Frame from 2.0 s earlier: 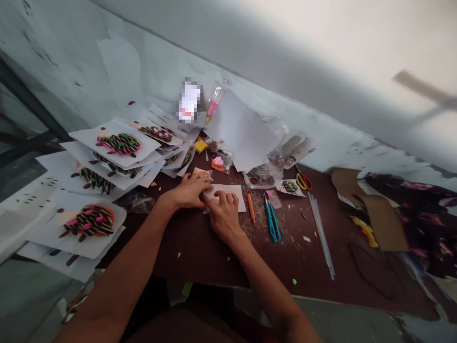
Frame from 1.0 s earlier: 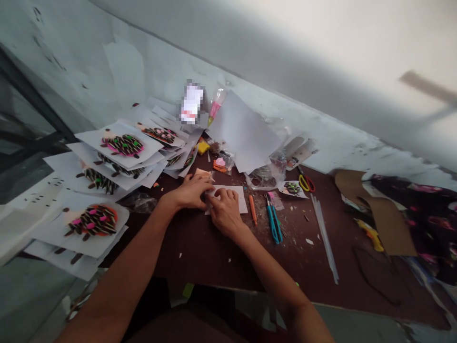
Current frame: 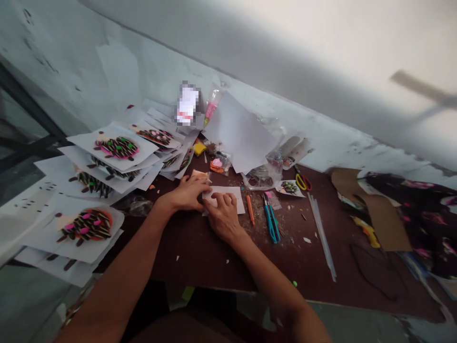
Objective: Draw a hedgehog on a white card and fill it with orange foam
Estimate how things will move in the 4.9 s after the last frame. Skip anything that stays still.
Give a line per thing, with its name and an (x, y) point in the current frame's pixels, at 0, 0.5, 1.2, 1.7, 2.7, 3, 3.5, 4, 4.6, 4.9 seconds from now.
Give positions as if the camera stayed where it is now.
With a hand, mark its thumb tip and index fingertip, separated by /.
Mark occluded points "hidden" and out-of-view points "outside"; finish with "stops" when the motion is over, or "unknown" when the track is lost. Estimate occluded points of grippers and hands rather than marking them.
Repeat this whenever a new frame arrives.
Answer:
right hand: (208, 208)/(202, 199) (208, 207)/(203, 200) (218, 206)/(209, 198) (211, 207)/(204, 197) (209, 209)/(204, 199) (212, 207)/(205, 196) (210, 210)/(203, 199) (212, 211)/(206, 200) (211, 210)/(206, 198) (216, 214)/(205, 200)

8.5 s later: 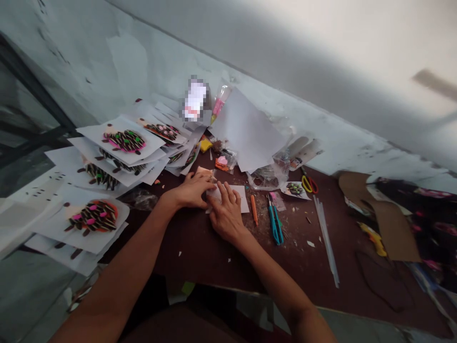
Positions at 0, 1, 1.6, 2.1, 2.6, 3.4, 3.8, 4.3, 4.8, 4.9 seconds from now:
left hand: (206, 206)/(216, 190) (205, 205)/(215, 190) (204, 205)/(216, 187) (203, 205)/(215, 188) (206, 185)/(217, 181) (210, 184)/(214, 185) stops
right hand: (212, 210)/(207, 195) (216, 211)/(208, 197) (215, 208)/(209, 196) (216, 213)/(209, 201) (222, 215)/(215, 204) (222, 211)/(213, 198) (220, 211)/(212, 199) (215, 212)/(208, 199) (219, 207)/(211, 196) (226, 205)/(220, 197)

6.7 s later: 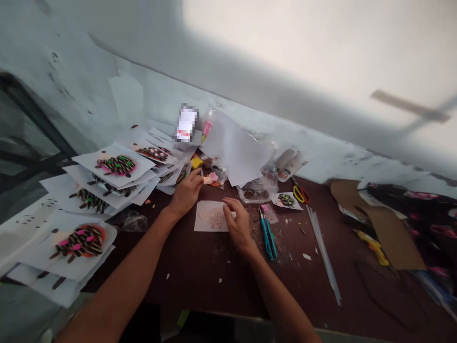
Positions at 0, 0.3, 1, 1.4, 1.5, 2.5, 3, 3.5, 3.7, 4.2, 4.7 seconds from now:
peach foam clay packet: (206, 180) (220, 190) (215, 195) (213, 196) (213, 197) (212, 197) (211, 199) (210, 201) (200, 188) (192, 188) (185, 189)
left hand: (202, 182)/(205, 184) (214, 193)/(218, 199) (221, 196)/(217, 193) (222, 197)/(219, 194) (222, 199)/(219, 197) (220, 199)/(215, 199) (222, 201)/(220, 202) (220, 194)/(215, 199) (208, 186)/(209, 186) (205, 187)/(209, 187) (202, 217)/(212, 205)
right hand: (225, 206)/(220, 202) (226, 192)/(226, 196) (227, 199)/(224, 200) (225, 199)/(223, 204) (223, 201)/(222, 206) (224, 202)/(222, 203) (217, 202)/(222, 204) (217, 202)/(218, 205) (217, 209)/(212, 210) (215, 220)/(208, 218) (214, 220)/(206, 217)

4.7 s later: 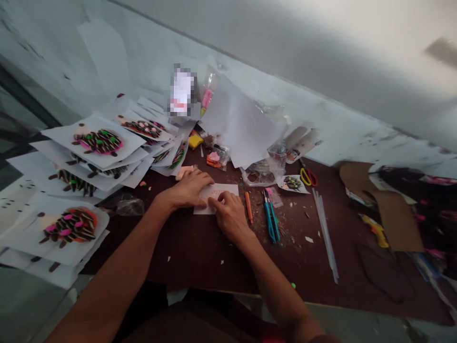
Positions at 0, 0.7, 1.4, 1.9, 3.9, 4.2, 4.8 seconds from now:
pink foam clay packet: (214, 155) (214, 155) (214, 155) (214, 155) (219, 148) (199, 156) (174, 142)
left hand: (204, 200)/(214, 188) (206, 199)/(214, 188) (204, 202)/(215, 187) (195, 178)/(208, 178) (199, 172)/(207, 175) (200, 173)/(208, 176) (213, 180)/(216, 183)
right hand: (216, 204)/(208, 201) (215, 204)/(204, 197) (221, 205)/(209, 199) (236, 197)/(227, 187) (227, 154)/(226, 149) (219, 156)/(220, 148) (214, 161)/(209, 162)

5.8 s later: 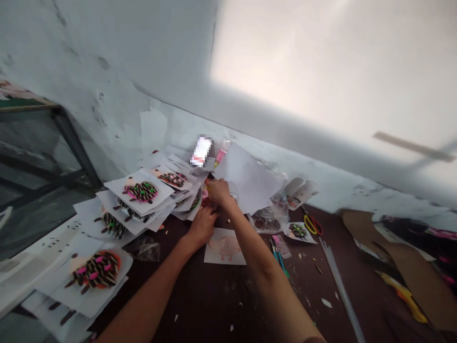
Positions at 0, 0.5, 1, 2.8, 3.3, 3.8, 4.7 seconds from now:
pink foam clay packet: (205, 193) (205, 193) (205, 193) (207, 192) (218, 189) hidden hidden
orange foam clay packet: hidden hidden hidden (213, 211) (212, 220) (225, 208) (229, 215)
yellow foam clay packet: (223, 186) (238, 185) (226, 199) hidden (226, 200) stops
left hand: (213, 217)/(220, 217) (212, 218)/(222, 218) (218, 223)/(221, 227) (222, 213)/(220, 211) (216, 211)/(219, 211) unknown
right hand: (205, 191)/(207, 187) (235, 189)/(235, 188) (227, 203)/(231, 197) (211, 188)/(208, 187) (224, 186)/(223, 186) (230, 204)/(227, 200) (238, 223)/(236, 226)

